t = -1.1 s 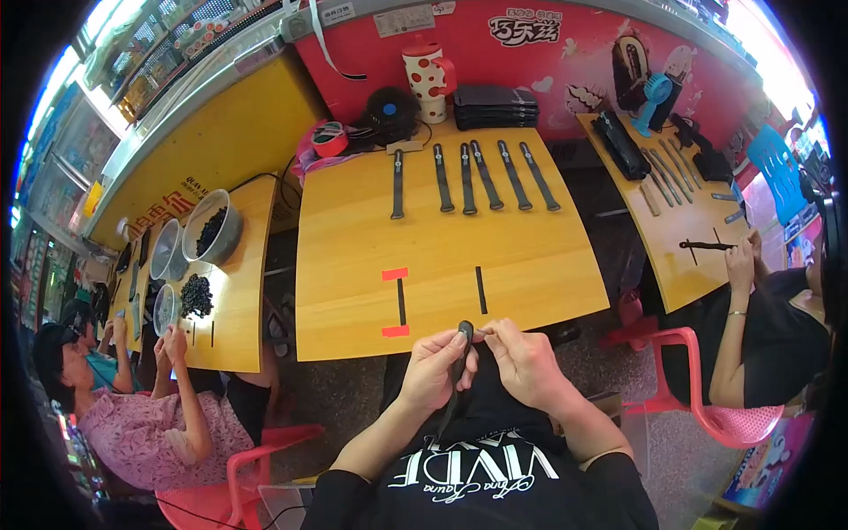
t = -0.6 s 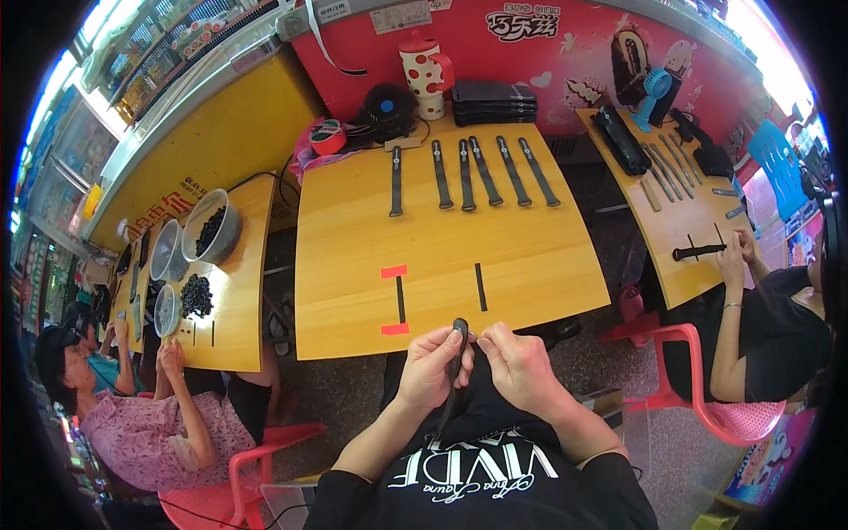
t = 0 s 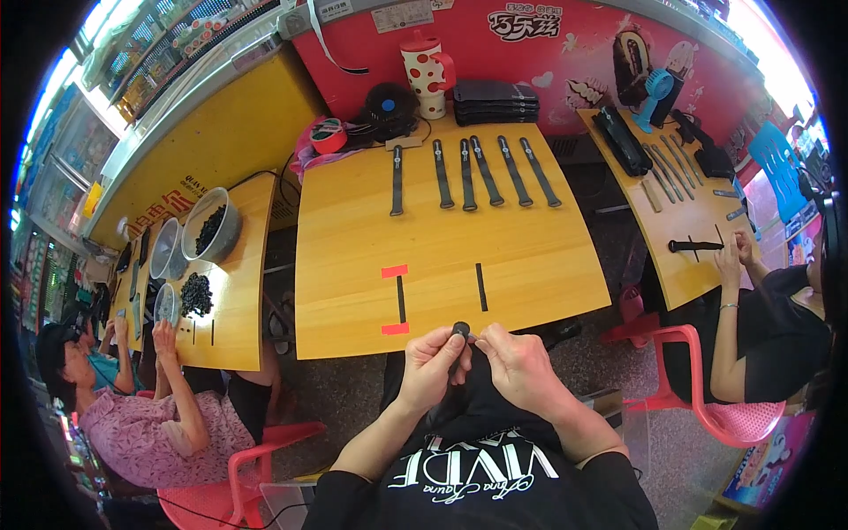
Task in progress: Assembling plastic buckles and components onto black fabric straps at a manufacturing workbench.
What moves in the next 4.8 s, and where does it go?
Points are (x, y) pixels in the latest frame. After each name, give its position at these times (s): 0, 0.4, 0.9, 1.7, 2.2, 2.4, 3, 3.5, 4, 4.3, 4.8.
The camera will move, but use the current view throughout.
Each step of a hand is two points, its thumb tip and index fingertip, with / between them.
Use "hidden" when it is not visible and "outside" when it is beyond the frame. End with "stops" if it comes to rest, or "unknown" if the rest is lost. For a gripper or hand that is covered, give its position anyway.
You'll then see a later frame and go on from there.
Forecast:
black strap with white logo and buckle: (454, 363) (464, 338) (465, 342) (465, 335) (458, 367) (461, 366) (457, 367) (451, 374) (437, 358) (338, 291) (322, 313)
plain black fabric strap: hidden hidden hidden hidden (452, 414) (467, 418) (460, 415) (454, 412) (453, 417) (416, 374) (449, 360)
small metal pry tool: (474, 341) hidden hidden hidden hidden hidden hidden hidden (443, 382) (437, 431) (465, 342)
left hand: (457, 335)/(471, 339) (464, 338)/(472, 343) (461, 344)/(463, 341) (460, 334)/(457, 322) (459, 330)/(475, 324) (451, 330)/(464, 321) (455, 327)/(466, 333) (450, 338)/(467, 347) (421, 306)/(434, 321) (306, 241)/(318, 250) (321, 235)/(317, 235)
right hand: (482, 343)/(492, 347) (479, 350)/(487, 350) (477, 347)/(491, 345) (475, 341)/(482, 338) (478, 339)/(485, 335) (476, 343)/(481, 337) (479, 355)/(484, 349) (476, 355)/(482, 350) (457, 377)/(478, 378) (443, 424)/(467, 419) (464, 344)/(486, 340)

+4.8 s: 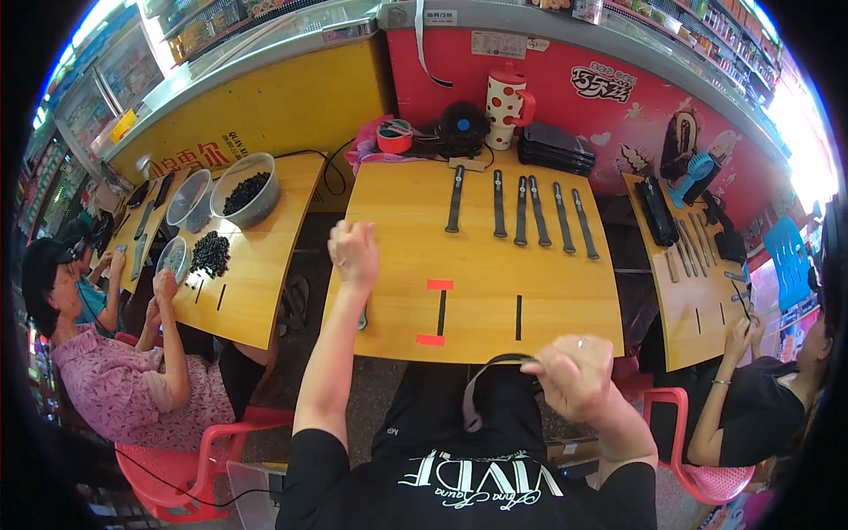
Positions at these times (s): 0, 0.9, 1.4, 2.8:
black strap with white logo and buckle: (363, 307) (426, 204) (435, 194) (435, 194)
plain black fabric strap: (472, 379) (364, 251) (364, 251) (458, 373)
small metal pry tool: (527, 363) (567, 298) (553, 292) (499, 331)
left hand: (378, 230)/(372, 229) (436, 183)/(426, 182) (397, 174)/(387, 180) (478, 323)/(497, 328)
right hand: (525, 365)/(547, 364) (557, 293)/(563, 295) (550, 295)/(556, 297) (503, 342)/(508, 344)

